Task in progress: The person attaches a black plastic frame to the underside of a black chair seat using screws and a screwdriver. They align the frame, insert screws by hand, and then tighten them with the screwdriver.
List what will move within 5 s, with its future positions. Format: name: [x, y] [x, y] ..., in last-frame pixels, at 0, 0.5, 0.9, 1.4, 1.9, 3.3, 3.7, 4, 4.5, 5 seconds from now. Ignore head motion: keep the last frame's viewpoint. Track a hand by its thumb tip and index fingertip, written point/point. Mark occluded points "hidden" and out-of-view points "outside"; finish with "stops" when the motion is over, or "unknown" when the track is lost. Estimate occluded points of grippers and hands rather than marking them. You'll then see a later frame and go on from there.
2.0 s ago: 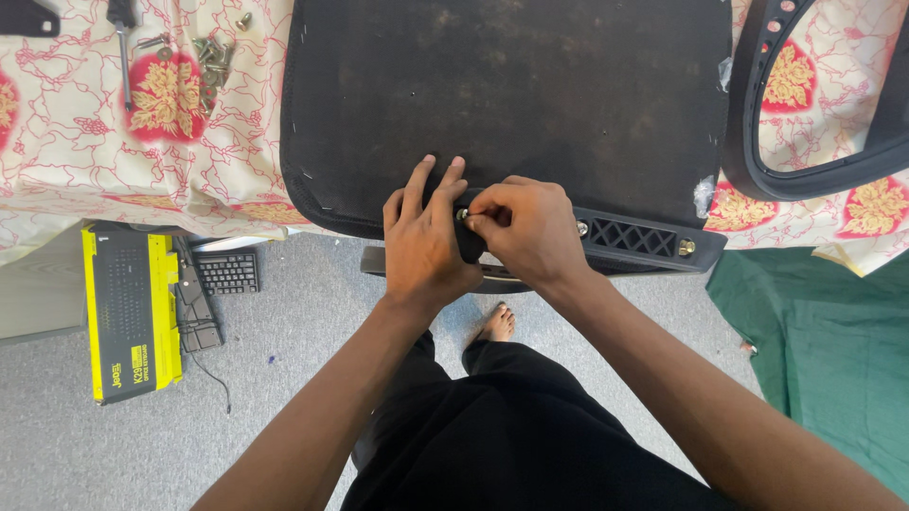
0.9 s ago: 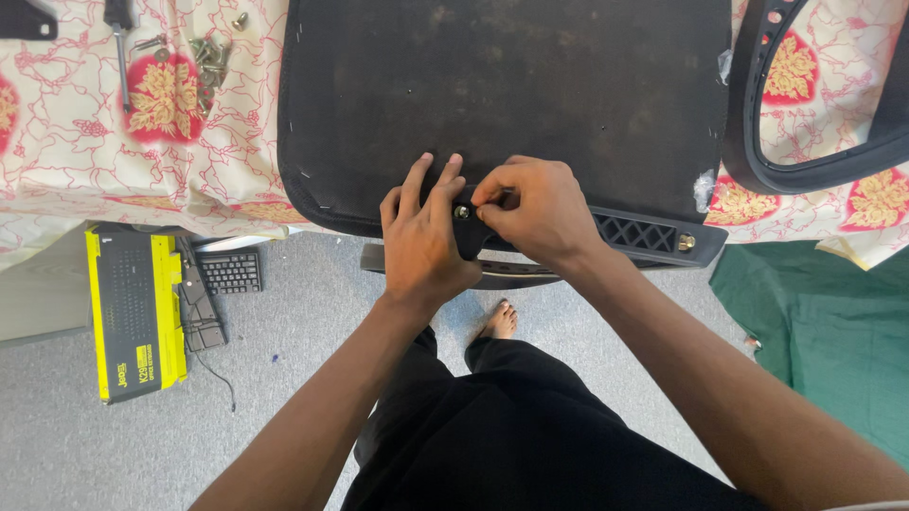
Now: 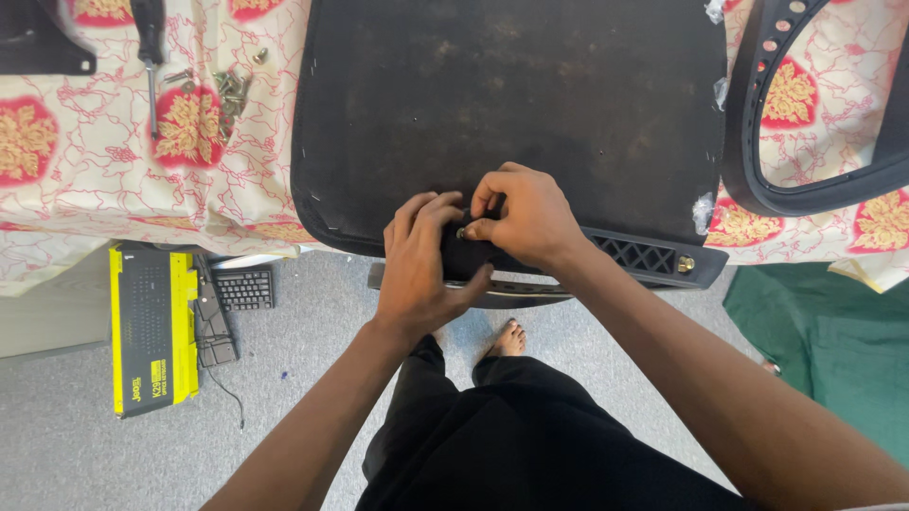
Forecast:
left hand: [483, 271]/[458, 217] [457, 233]/[464, 223] [465, 232]/[457, 231] [463, 245]/[457, 231] [463, 255]/[451, 225] [470, 261]/[452, 233] [467, 255]/[453, 232] [465, 252]/[453, 226] [362, 164]/[350, 144] [240, 119]/[233, 107]
right hand: [468, 235]/[483, 219] [475, 228]/[476, 218] [484, 223]/[480, 210] [486, 220]/[480, 214] [487, 221]/[481, 215] [491, 220]/[485, 219] [492, 219]/[485, 217] [490, 216]/[482, 215] [475, 193]/[461, 185] [444, 163]/[441, 153]

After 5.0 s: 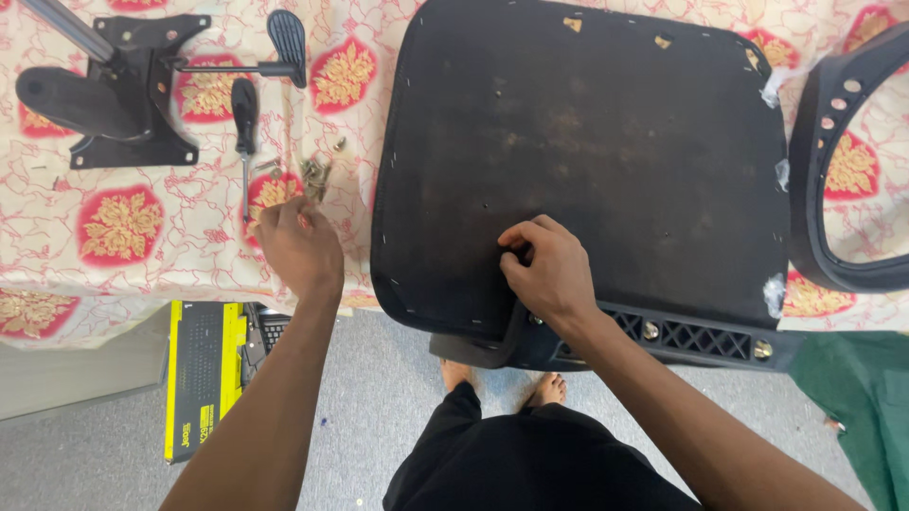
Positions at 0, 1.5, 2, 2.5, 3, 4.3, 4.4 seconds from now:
black-handled screwdriver: [246, 148] [720, 269] [745, 331] [813, 367] [835, 380] [801, 345] [791, 343]
left hand: [310, 207]/[304, 197] [622, 301]/[630, 296] [637, 349]/[637, 342] [691, 372]/[688, 355] [688, 361]/[682, 356] [716, 371]/[709, 354] [714, 363]/[707, 358]
right hand: [508, 255]/[505, 244] [767, 261]/[807, 207] [808, 360]/[886, 305] [855, 385]/outside [884, 400]/outside [846, 369]/outside [834, 353]/[901, 335]

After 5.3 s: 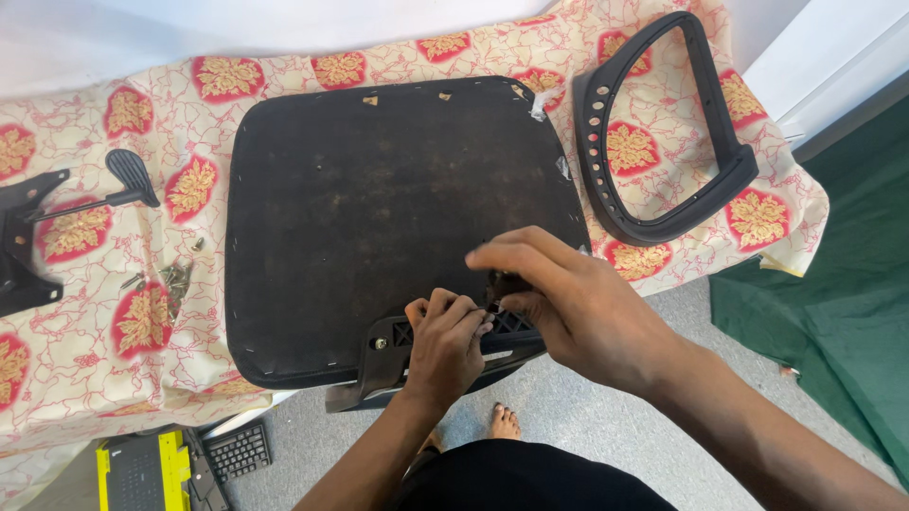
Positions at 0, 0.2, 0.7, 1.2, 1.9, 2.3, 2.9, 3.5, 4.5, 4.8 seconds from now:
black-handled screwdriver: [504, 287] [521, 290] [499, 283] [526, 292] [523, 307] [503, 291] [510, 296] [507, 317] [512, 282] [525, 296]
left hand: [487, 320]/[489, 318] [501, 330]/[489, 320] [493, 318]/[487, 318] [498, 324]/[489, 328] [508, 333]/[488, 324] [491, 319]/[487, 321] [504, 326]/[483, 321] [493, 325]/[490, 321] [498, 326]/[487, 321] [487, 321]/[487, 323]
right hand: [504, 304]/[479, 258] [501, 301]/[517, 263] [512, 294]/[481, 265] [516, 281]/[573, 280] [499, 301]/[539, 287] [508, 315]/[493, 270] [493, 293]/[546, 280] [519, 345]/[508, 315] [495, 292]/[526, 259] [508, 293]/[534, 263]

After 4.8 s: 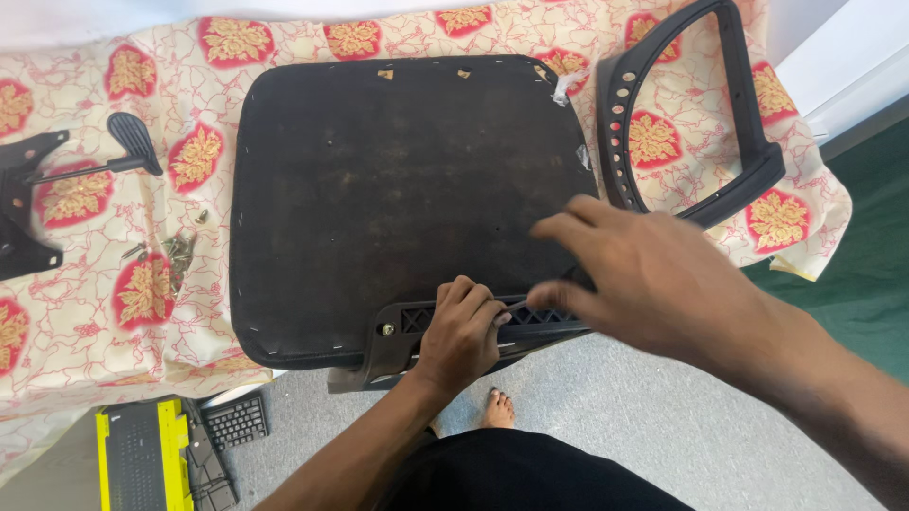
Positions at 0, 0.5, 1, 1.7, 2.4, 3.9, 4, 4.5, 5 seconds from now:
black-handled screwdriver: [554, 291] [541, 289] [534, 301] [551, 300] [549, 297] [541, 260] [535, 280] [521, 277] [529, 286]
brass-coloured screw: [497, 315] [498, 315] [502, 317] [499, 316] [503, 315] [497, 298] [495, 298] [494, 297] [493, 305]
right hand: [538, 288]/[564, 258] [512, 298]/[568, 276] [546, 328]/[521, 274] [550, 267]/[628, 296] [522, 298]/[581, 284] [546, 275]/[566, 253] [529, 283]/[570, 277] [536, 313]/[518, 269] [520, 282]/[582, 300]

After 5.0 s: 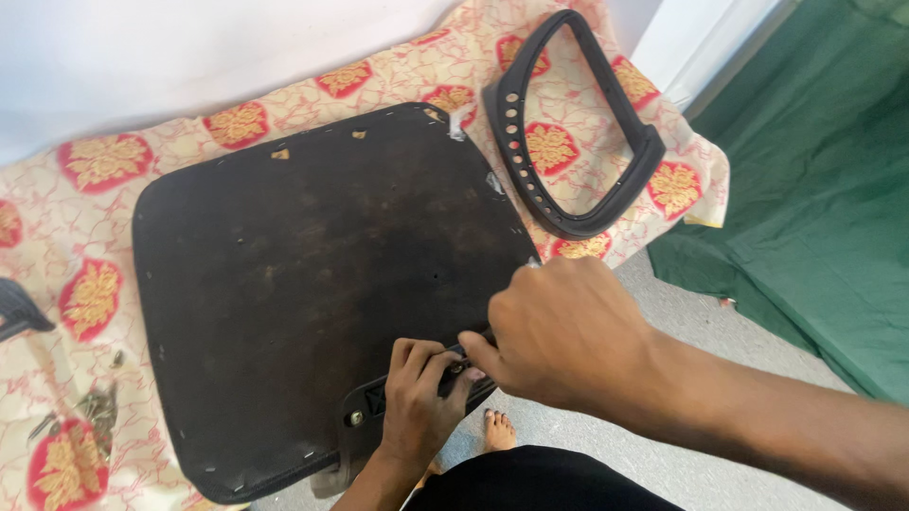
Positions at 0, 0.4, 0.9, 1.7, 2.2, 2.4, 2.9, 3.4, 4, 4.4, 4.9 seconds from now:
black-handled screwdriver: [483, 345] [464, 343] [476, 350] [480, 358] [488, 341] [467, 361] [471, 377] [486, 351] [466, 361] [468, 348] [470, 331]
left hand: [474, 371]/[458, 362] [446, 365]/[455, 363] [458, 367]/[455, 358] [453, 369]/[460, 357] [461, 366]/[452, 361] [450, 367]/[459, 362] [458, 370]/[457, 361] [463, 373]/[453, 364] [459, 368]/[452, 358] [452, 364]/[453, 354] [449, 361]/[453, 360]
right hand: [472, 346]/[537, 339] [486, 391]/[444, 364] [477, 364]/[502, 348] [527, 404]/[509, 383] [474, 355]/[538, 340] [451, 383]/[438, 312] [492, 393]/[470, 370] [482, 331]/[537, 320] [492, 365]/[475, 348] [460, 363]/[487, 354] [510, 362]/[460, 346]

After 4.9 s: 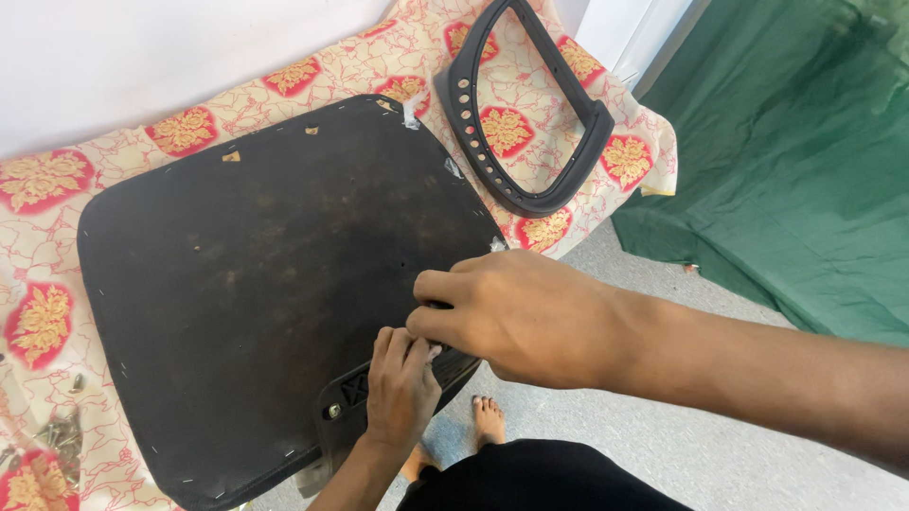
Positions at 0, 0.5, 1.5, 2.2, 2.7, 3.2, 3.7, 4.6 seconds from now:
black-handled screwdriver: [440, 312] [443, 336] [451, 329] [453, 330] [454, 302] [433, 325] [428, 329] [432, 314]
right hand: [482, 340]/[430, 327] [447, 308]/[490, 323] [448, 319]/[506, 324] [465, 348]/[479, 324] [490, 317]/[444, 280] [427, 346]/[464, 319] [480, 349]/[439, 340] [484, 337]/[437, 327]

